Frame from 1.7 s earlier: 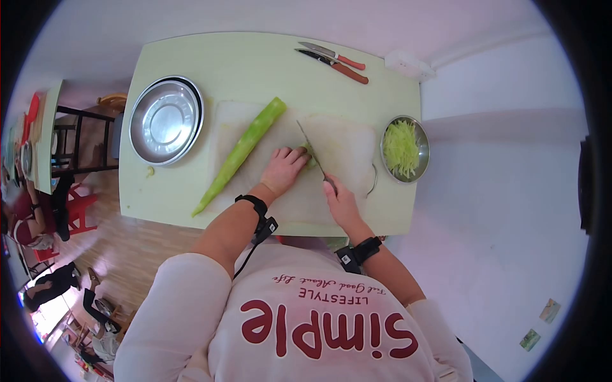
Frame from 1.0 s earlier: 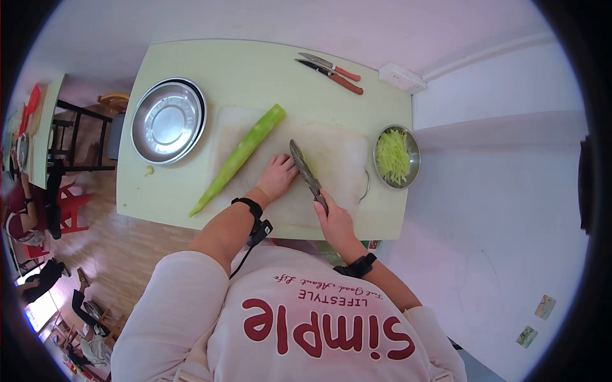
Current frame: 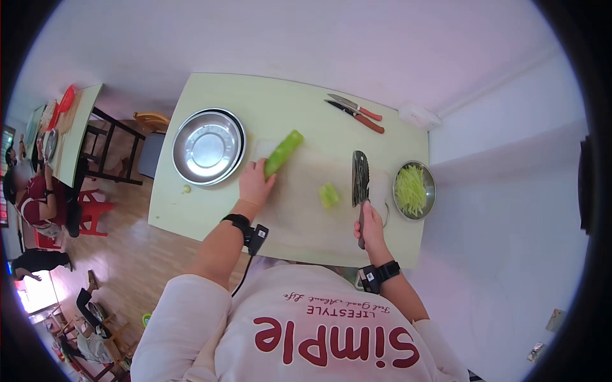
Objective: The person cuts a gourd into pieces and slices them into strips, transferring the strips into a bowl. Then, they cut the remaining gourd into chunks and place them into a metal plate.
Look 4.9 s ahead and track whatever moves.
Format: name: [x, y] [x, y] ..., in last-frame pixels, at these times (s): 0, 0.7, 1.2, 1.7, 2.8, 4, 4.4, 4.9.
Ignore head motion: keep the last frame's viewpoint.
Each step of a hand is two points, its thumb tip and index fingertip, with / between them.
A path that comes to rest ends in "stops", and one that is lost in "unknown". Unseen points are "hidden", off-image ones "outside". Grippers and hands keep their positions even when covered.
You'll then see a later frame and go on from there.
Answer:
long peeled green gourd: [262, 174] [205, 142] [204, 141] [204, 147] stops
dark kitchen knife: [361, 196] [367, 204] [361, 199] [336, 196] [333, 204] [335, 206] [333, 205] [341, 192]
left hand: [273, 176]/[264, 160] [217, 144]/[203, 128] [216, 136]/[202, 119] [324, 203]/[330, 197] [321, 205]/[323, 199] [320, 206]/[325, 197] [320, 204]/[323, 198] [324, 203]/[328, 195]
right hand: [368, 201]/[357, 207] [371, 211]/[362, 217] [367, 206]/[358, 213] [343, 219]/[347, 211] [336, 228]/[344, 216] [339, 230]/[346, 218] [337, 229]/[344, 218] [348, 215]/[350, 206]

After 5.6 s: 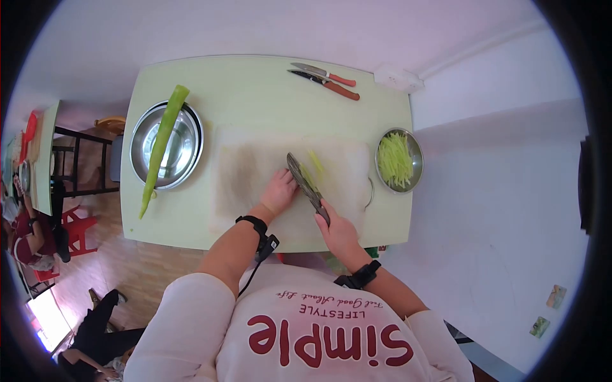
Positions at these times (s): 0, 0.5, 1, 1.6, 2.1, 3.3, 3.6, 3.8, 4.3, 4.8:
dark kitchen knife: [309, 189] [305, 177] [308, 187] [306, 192] [302, 182] [306, 194] [305, 191] [303, 183] [315, 184] [306, 193]
right hand: [318, 218]/[324, 202] [312, 202]/[319, 188] [319, 213]/[325, 198] [313, 219]/[321, 201] [307, 210]/[318, 192] [311, 223]/[321, 203] [310, 220]/[320, 201] [307, 213]/[317, 195] [326, 208]/[328, 197] [314, 222]/[322, 205]

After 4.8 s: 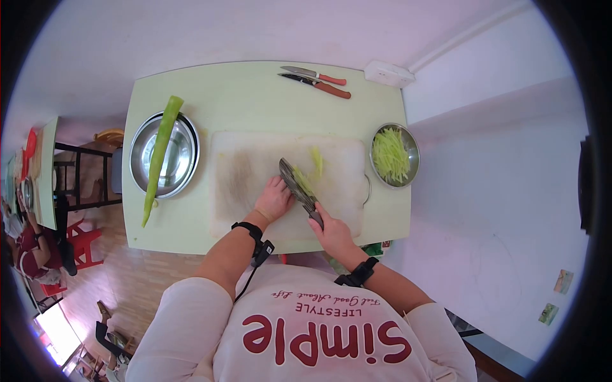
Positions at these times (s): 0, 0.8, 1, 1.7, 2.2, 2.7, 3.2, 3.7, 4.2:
dark kitchen knife: [302, 194] [299, 177] [310, 181] [301, 197] [300, 195] [304, 184] [321, 183] [323, 173] [320, 176]
left hand: [293, 197]/[294, 187] [292, 195]/[296, 183] [293, 196]/[297, 183] [291, 200]/[292, 189] [291, 200]/[292, 190] [293, 199]/[295, 186] [295, 197]/[298, 181] [295, 194]/[293, 167] [297, 190]/[293, 164]
right hand: [311, 222]/[319, 205] [304, 203]/[313, 186] [317, 201]/[320, 194] [310, 225]/[320, 206] [307, 224]/[317, 206] [312, 209]/[317, 190] [327, 197]/[325, 205] [331, 186]/[331, 199] [329, 188]/[328, 199]

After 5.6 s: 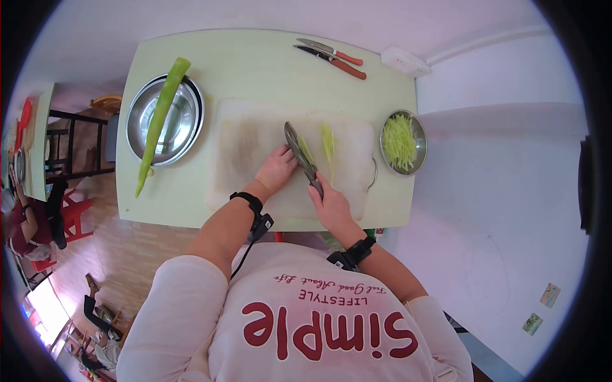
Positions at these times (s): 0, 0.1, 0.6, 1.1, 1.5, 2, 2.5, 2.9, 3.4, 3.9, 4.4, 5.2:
dark kitchen knife: [305, 161] [306, 162] [316, 157] [308, 159] [310, 156] [311, 161] [311, 157] [310, 160] [308, 159] [309, 162] [307, 159] [319, 155]
right hand: [310, 189]/[319, 173] [311, 189]/[320, 176] [321, 180]/[324, 169] [318, 185]/[322, 175] [321, 179]/[325, 167] [321, 187]/[324, 179] [319, 179]/[322, 172] [319, 184]/[322, 179] [316, 181]/[319, 173] [318, 183]/[320, 178] [315, 182]/[317, 176] [325, 177]/[324, 175]

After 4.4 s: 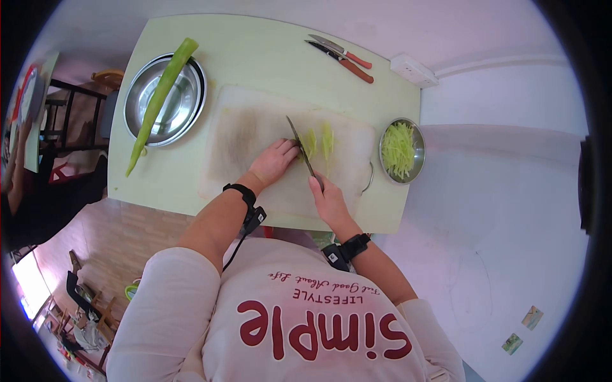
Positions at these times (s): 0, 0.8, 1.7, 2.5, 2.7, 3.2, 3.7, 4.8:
dark kitchen knife: [305, 156] [317, 153] [306, 156] [306, 154] [304, 152] stops
right hand: [311, 179]/[314, 174] [321, 175]/[321, 174] [315, 179]/[316, 175] [313, 177]/[313, 177] [312, 175]/[312, 174] [313, 165]/[310, 167] [313, 174]/[312, 177] [314, 167]/[310, 173]

